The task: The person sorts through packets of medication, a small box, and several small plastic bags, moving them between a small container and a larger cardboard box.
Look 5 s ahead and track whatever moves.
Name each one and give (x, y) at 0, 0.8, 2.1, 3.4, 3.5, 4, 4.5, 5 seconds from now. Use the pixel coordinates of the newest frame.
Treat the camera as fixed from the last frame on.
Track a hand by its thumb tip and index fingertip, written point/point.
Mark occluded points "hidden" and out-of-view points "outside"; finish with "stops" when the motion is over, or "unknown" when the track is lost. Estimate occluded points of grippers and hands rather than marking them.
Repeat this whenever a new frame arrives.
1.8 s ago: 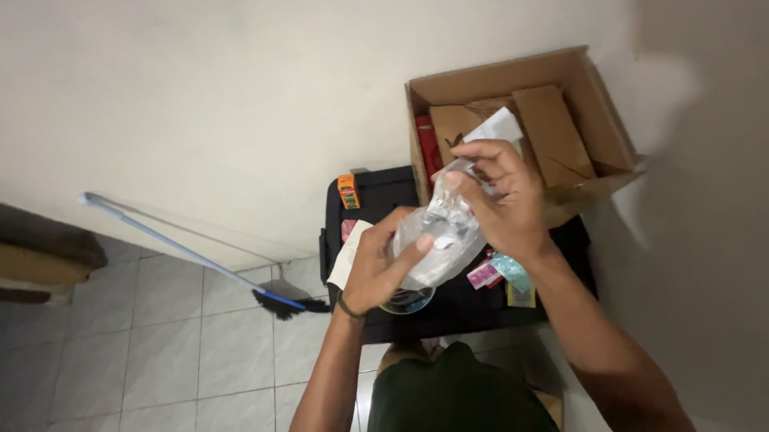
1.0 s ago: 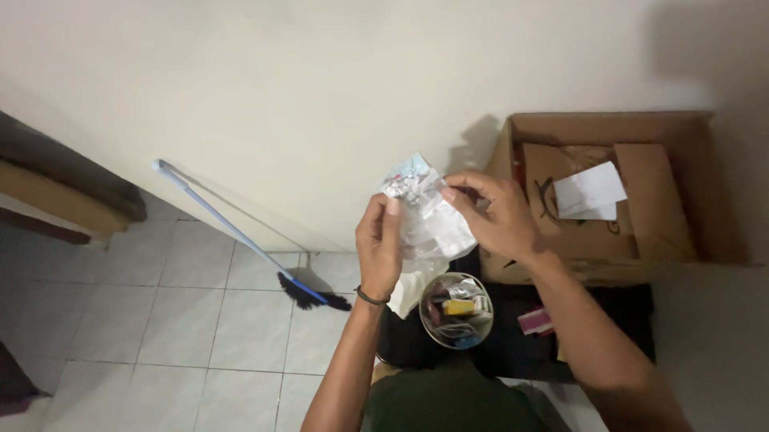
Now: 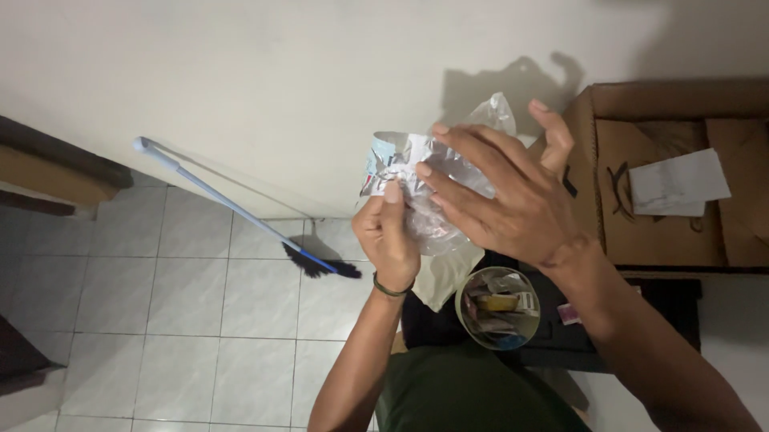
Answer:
clear plastic bag: (454, 198) (453, 188) (440, 196) (459, 236) (459, 235) (473, 249) (458, 245) (475, 232)
silver and blue foil pill strip: (406, 166) (405, 160) (408, 164) (490, 201) (487, 203) (480, 213) (454, 250) (466, 232)
left hand: (392, 187)/(405, 219) (384, 179)/(408, 205) (387, 190)/(420, 191) (436, 202)/(444, 188) (433, 207)/(440, 183) (443, 226)/(436, 215) (438, 197)/(442, 219) (468, 203)/(472, 212)
right hand: (428, 197)/(421, 175) (435, 201)/(423, 189) (438, 200)/(435, 193) (521, 201)/(481, 193) (517, 217)/(481, 193) (497, 198)/(511, 177) (474, 240)/(466, 224) (480, 214)/(475, 205)

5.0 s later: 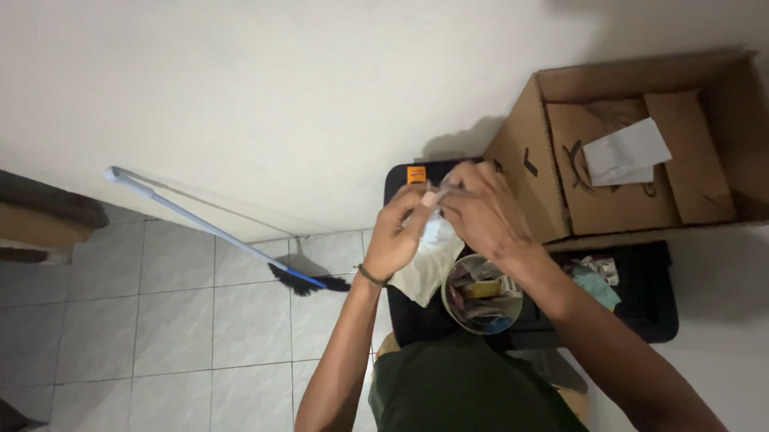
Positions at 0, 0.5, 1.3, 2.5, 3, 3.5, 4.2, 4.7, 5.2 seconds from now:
clear plastic bag: (437, 222) (451, 200) (467, 221) stops
silver and blue foil pill strip: (434, 228) (447, 215) hidden hidden hidden hidden hidden hidden hidden
yellow Cazetin medicine box: (482, 289) (482, 289) (476, 285) (432, 202) (430, 205) (434, 221) (439, 213) (431, 204) (429, 207)
left hand: (432, 200)/(438, 208) (432, 175)/(434, 193) (444, 215)/(441, 214) (445, 219)/(407, 193) (441, 224)/(401, 198) (450, 232)/(405, 209) (462, 222)/(411, 204) (400, 205)/(448, 209) (405, 228)/(443, 207)
right hand: (445, 210)/(440, 203) (464, 198)/(462, 178) (485, 297)/(487, 292) (457, 184)/(445, 162) (457, 190)/(442, 170) (460, 173)/(447, 159) (456, 160)/(444, 151) (444, 178)/(430, 142) (454, 172)/(434, 147)

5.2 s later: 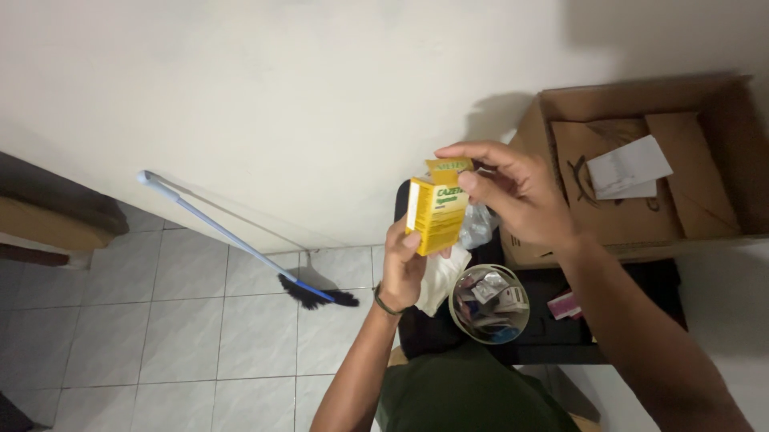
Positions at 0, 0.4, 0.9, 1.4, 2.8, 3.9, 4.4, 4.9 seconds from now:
left hand: (413, 233)/(450, 215) (435, 230)/(436, 190) (445, 231)/(438, 188) (441, 235)/(439, 187) (413, 228)/(432, 190) (407, 217)/(424, 192) (406, 208)/(424, 192) (435, 217)/(421, 183)
right hand: (462, 181)/(443, 157) (473, 177)/(450, 158) (483, 182)/(458, 166) (483, 183)/(461, 167) (483, 197)/(467, 182) (465, 217)/(462, 192) (465, 222)/(453, 207) (482, 217)/(485, 168)

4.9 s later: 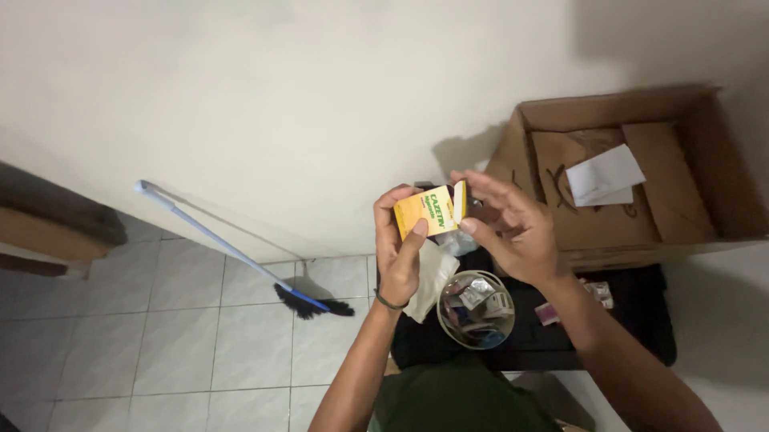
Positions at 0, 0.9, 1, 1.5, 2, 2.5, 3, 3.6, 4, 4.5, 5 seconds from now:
yellow Cazetin medicine box: (428, 211) (519, 221) (527, 223) (559, 238) (637, 269) (691, 318) (648, 312) (644, 325) (650, 319) (647, 328) (642, 339)
left hand: (422, 223)/(408, 189) (530, 231)/(502, 197) (537, 234)/(509, 198) (572, 251)/(543, 213) (646, 285)/(623, 238) (621, 329)/(634, 303) (596, 339)/(615, 314) (592, 309)/(603, 297) (604, 314)/(615, 303) (539, 303)/(556, 292) (461, 328)/(475, 305)
right hand: (468, 222)/(470, 174) (550, 210)/(541, 181) (558, 210)/(549, 183) (579, 230)/(573, 209) (643, 279)/(647, 251) (690, 320)/(708, 301) (633, 313)/(638, 305) (640, 323)/(656, 319) (639, 322)/(657, 311) (633, 307)/(648, 308) (510, 317)/(501, 304)

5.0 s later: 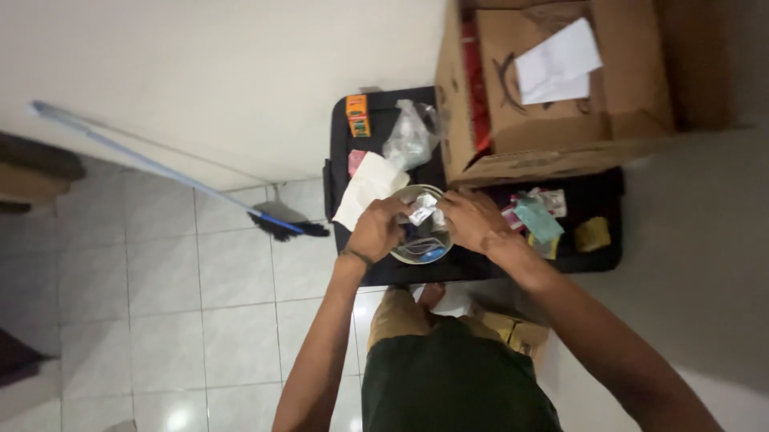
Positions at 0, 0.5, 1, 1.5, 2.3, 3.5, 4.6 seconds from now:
white medicine box with red dot: hidden hidden (421, 211) (400, 191) (336, 146) (339, 162) (343, 149)
left hand: (397, 235)/(410, 211) (385, 228)/(396, 213) (388, 200)/(397, 194) (385, 180)/(395, 181) (330, 169)/(315, 138) (328, 172)/(325, 157) (342, 162)/(325, 141)
right hand: (449, 220)/(441, 208) (436, 235)/(431, 224) (444, 222)/(438, 213) (407, 196)/(411, 178) (351, 141)/(342, 119) (416, 195)/(409, 189) (432, 207)/(420, 203)

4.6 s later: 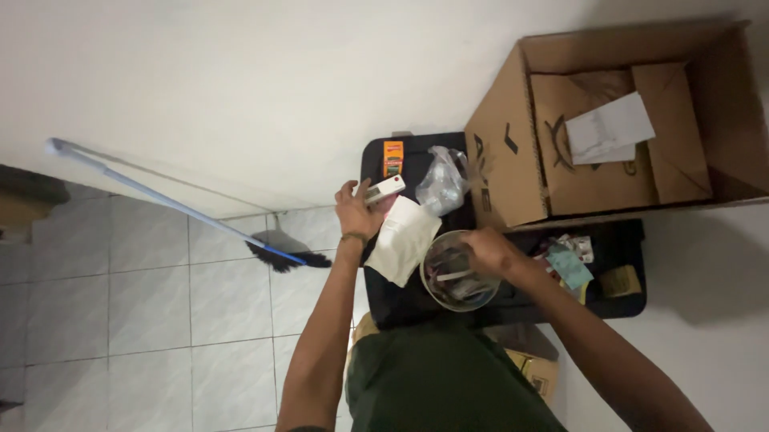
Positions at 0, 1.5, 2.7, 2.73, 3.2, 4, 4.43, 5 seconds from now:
slim white box: (454, 276) (382, 203) (387, 197) stops
small clear bag with red and white pill packet: hidden hidden (437, 262) (437, 261) (437, 242) (426, 230) (421, 233) (401, 239)
left hand: (383, 201)/(369, 181) (377, 212)/(376, 210) (414, 239)/(416, 232) (414, 239)/(417, 232) (424, 238)/(418, 256) (412, 225)/(415, 230) (419, 234)/(411, 227) (397, 239)/(389, 229)
right hand: (471, 251)/(458, 246) (467, 243)/(459, 230) (447, 258)/(441, 252) (447, 258)/(441, 251) (453, 232)/(453, 225) (454, 219)/(449, 212) (465, 234)/(464, 231) (448, 274)/(432, 261)

